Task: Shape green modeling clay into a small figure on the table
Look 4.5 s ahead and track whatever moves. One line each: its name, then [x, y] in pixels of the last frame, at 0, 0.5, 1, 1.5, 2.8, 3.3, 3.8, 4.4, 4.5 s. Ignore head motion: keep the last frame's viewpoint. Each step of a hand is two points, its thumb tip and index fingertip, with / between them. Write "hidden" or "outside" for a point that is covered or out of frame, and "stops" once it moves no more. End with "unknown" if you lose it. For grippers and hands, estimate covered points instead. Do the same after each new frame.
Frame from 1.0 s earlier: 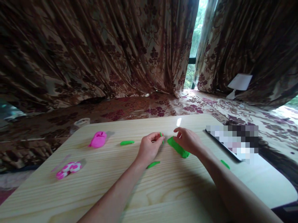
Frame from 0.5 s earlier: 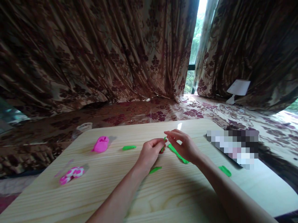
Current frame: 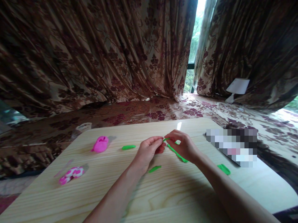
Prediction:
left hand: [164, 141]/[165, 139] [161, 139]/[163, 145] [161, 140]/[162, 144] [163, 140]/[165, 142] [163, 143]/[164, 141] [162, 141]/[163, 140] [163, 142]/[163, 140] [161, 139]/[164, 143] [161, 138]/[163, 143]

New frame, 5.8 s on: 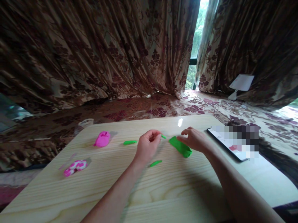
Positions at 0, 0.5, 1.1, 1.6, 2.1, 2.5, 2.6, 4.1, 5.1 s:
large flat green clay piece: [181, 147] [184, 147] [184, 139] [184, 141] [184, 142] [183, 142] [184, 142] [180, 144] [179, 143]
small green clay strip: [163, 136] [166, 136] [173, 133] hidden hidden hidden hidden hidden hidden
left hand: [162, 135]/[162, 135] [167, 132]/[167, 132] [175, 136]/[177, 135] [176, 139]/[174, 129] [176, 140]/[174, 128] [173, 141]/[175, 127] [174, 142]/[175, 126] [172, 142]/[171, 126] [171, 138]/[170, 125]
right hand: [177, 137]/[179, 136] [180, 141]/[177, 138] [178, 131]/[178, 134] [177, 133]/[179, 136] [177, 135]/[178, 138] [178, 134]/[178, 137] [178, 135]/[178, 137] [176, 135]/[174, 134] [175, 136]/[174, 130]

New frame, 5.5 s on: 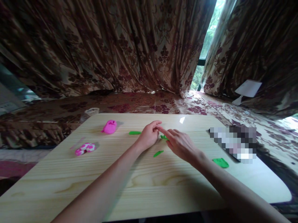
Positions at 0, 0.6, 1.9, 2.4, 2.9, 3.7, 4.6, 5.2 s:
small tapered green clay strip: [158, 154] [159, 152] [162, 131] [163, 133] [163, 136] [163, 135] hidden hidden
left hand: [159, 131]/[163, 123] [160, 154]/[158, 154] [163, 130]/[164, 132] [164, 134]/[166, 134] [164, 134]/[166, 140] [164, 133]/[167, 134] [151, 121]/[167, 118] [136, 121]/[156, 112]
right hand: [169, 141]/[161, 131] [166, 141]/[160, 138] [169, 132]/[166, 131] [170, 132]/[167, 131] [168, 135]/[164, 135] [167, 134]/[164, 132] [150, 135]/[155, 115] [121, 162]/[129, 126]

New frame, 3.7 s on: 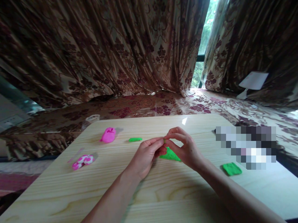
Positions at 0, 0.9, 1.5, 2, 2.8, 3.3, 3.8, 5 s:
small tapered green clay strip: [165, 141] hidden hidden hidden [161, 149] [164, 133] [162, 150] [161, 151]
left hand: [164, 140]/[168, 141] [148, 130]/[166, 124] [130, 131]/[153, 119] [142, 129]/[163, 121] [152, 140]/[166, 138] [160, 128]/[173, 132] [158, 153]/[160, 155] [158, 149]/[159, 148]
right hand: [168, 141]/[165, 139] [147, 147]/[152, 122] [111, 187]/[121, 139] [131, 161]/[140, 126] [152, 135]/[151, 123] [167, 139]/[167, 142] [167, 153]/[166, 156] [167, 148]/[166, 149]

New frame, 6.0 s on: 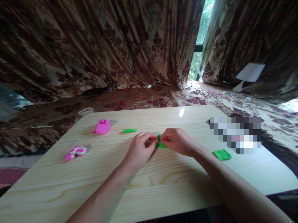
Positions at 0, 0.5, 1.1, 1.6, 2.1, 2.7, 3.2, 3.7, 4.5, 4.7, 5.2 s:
left hand: [156, 141]/[157, 139] [156, 144]/[159, 141] [155, 144]/[159, 138] [156, 144]/[157, 146] [156, 145]/[156, 146] [157, 145]/[156, 145] [157, 145]/[156, 142] [161, 143]/[161, 128] [169, 147]/[165, 128] [160, 145]/[158, 133] [158, 145]/[158, 145]
right hand: [164, 142]/[162, 144] [163, 143]/[161, 146] [160, 142]/[160, 144] [168, 145]/[159, 147] [162, 140]/[159, 139] [161, 143]/[160, 144] [168, 132]/[163, 131] [169, 131]/[162, 129] [171, 130]/[166, 128] [168, 132]/[163, 130] [161, 138]/[157, 137]

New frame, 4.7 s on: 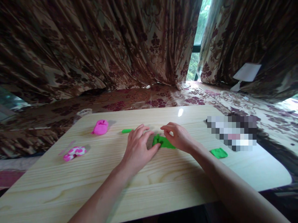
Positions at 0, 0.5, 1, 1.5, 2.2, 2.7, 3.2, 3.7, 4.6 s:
left hand: [158, 144]/[156, 133] [156, 145]/[156, 144] [156, 144]/[157, 142] [156, 144]/[157, 143] [153, 145]/[153, 143] [154, 132]/[156, 130] [155, 134]/[159, 129] [154, 133]/[156, 132] [159, 132]/[156, 134]
right hand: [166, 132]/[161, 130] [159, 138]/[155, 137] [163, 140]/[153, 141] [162, 140]/[153, 142] [169, 142]/[169, 140] [166, 136]/[165, 131] [169, 134]/[167, 134] [168, 136]/[166, 134] [170, 133]/[168, 133]

